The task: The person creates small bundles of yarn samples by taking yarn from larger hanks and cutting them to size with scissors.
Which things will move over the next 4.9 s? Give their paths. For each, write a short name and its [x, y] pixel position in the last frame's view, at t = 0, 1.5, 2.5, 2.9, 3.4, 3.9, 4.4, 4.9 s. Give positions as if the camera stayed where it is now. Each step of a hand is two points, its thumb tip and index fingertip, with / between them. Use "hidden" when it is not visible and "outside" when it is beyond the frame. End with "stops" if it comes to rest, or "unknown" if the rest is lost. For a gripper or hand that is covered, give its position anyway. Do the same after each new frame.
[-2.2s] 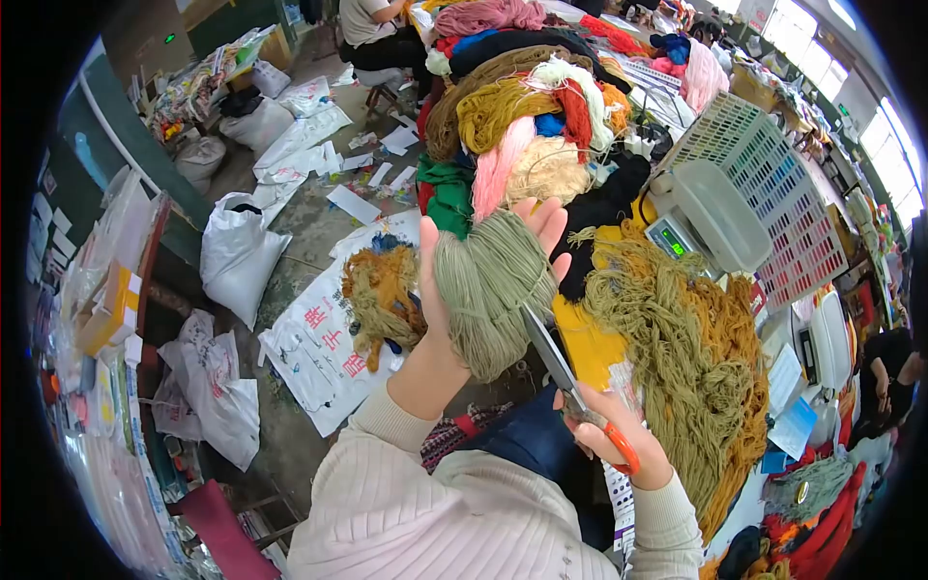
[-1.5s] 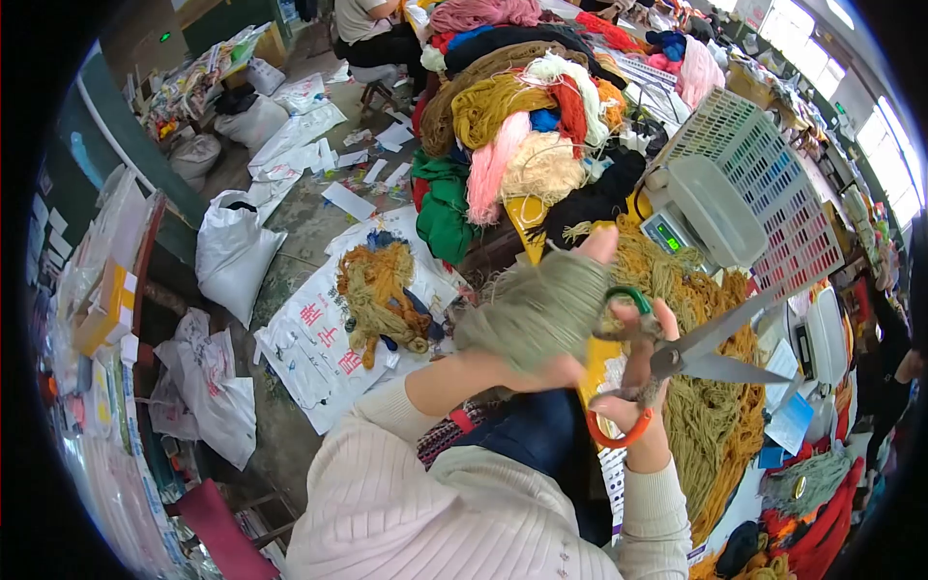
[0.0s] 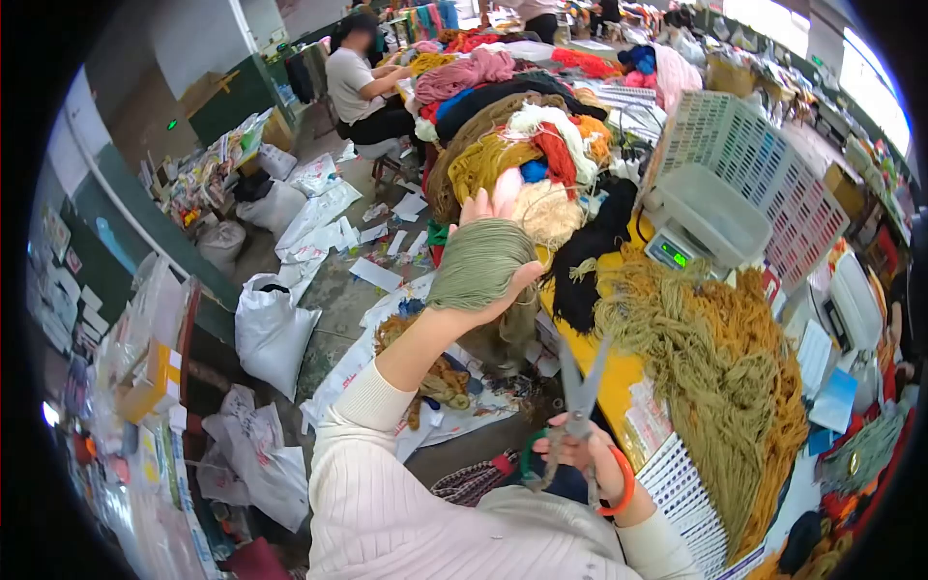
sage green yarn hank: [481, 267] [627, 420] [656, 449] [660, 454] [672, 469] [681, 435] [666, 418] [661, 426]
orange and green handled scissors: [579, 425] [622, 466] [643, 501] [636, 505] [653, 522] [667, 500] [659, 492] [663, 484]
left hand: [541, 273]/[505, 203] [631, 409]/[645, 416] [656, 434]/[654, 455] [657, 436]/[660, 455] [673, 459]/[673, 477] [680, 413]/[686, 432] [675, 411]/[688, 419] [677, 418]/[685, 429]
right hand: [591, 432]/[558, 423] [611, 475]/[602, 473] [636, 523]/[625, 500] [620, 527]/[624, 507] [641, 556]/[637, 517] [661, 515]/[649, 503] [656, 493]/[642, 500] [654, 489]/[643, 499]

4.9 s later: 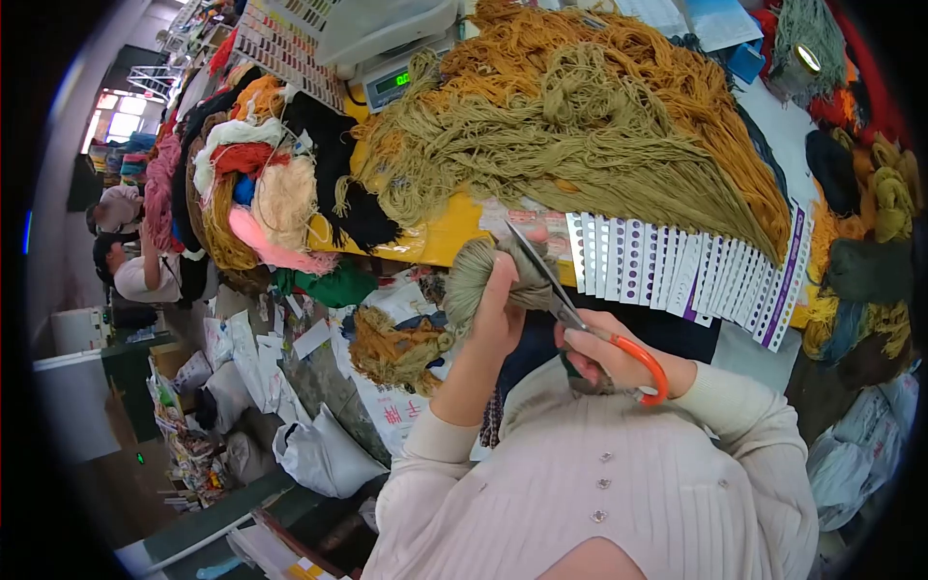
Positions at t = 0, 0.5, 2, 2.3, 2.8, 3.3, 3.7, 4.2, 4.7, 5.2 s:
sage green yarn hank: [490, 280] [501, 291] [487, 274] [484, 275] [526, 284] [503, 243] [533, 244] [543, 249] [551, 275] [544, 315]
orange and green handled scissors: [574, 319] [578, 340] [590, 332] [587, 329] [590, 323] [599, 342] [581, 329] [595, 309] [641, 293] [629, 341]
left hand: [494, 255]/[530, 244] [507, 272]/[530, 257] [487, 247]/[506, 270] [491, 260]/[526, 238] [512, 257]/[526, 283] [428, 219]/[444, 248] [463, 211]/[482, 241] [504, 226]/[527, 254] [557, 256]/[570, 274] [650, 360]/[648, 354]
right hand: [564, 339]/[570, 351] [589, 381]/[558, 351] [579, 338]/[588, 360] [576, 338]/[582, 359] [574, 330]/[579, 354] [612, 359]/[579, 369] [594, 339]/[561, 363] [596, 316]/[585, 337] [658, 293]/[632, 317] [626, 362]/[642, 351]

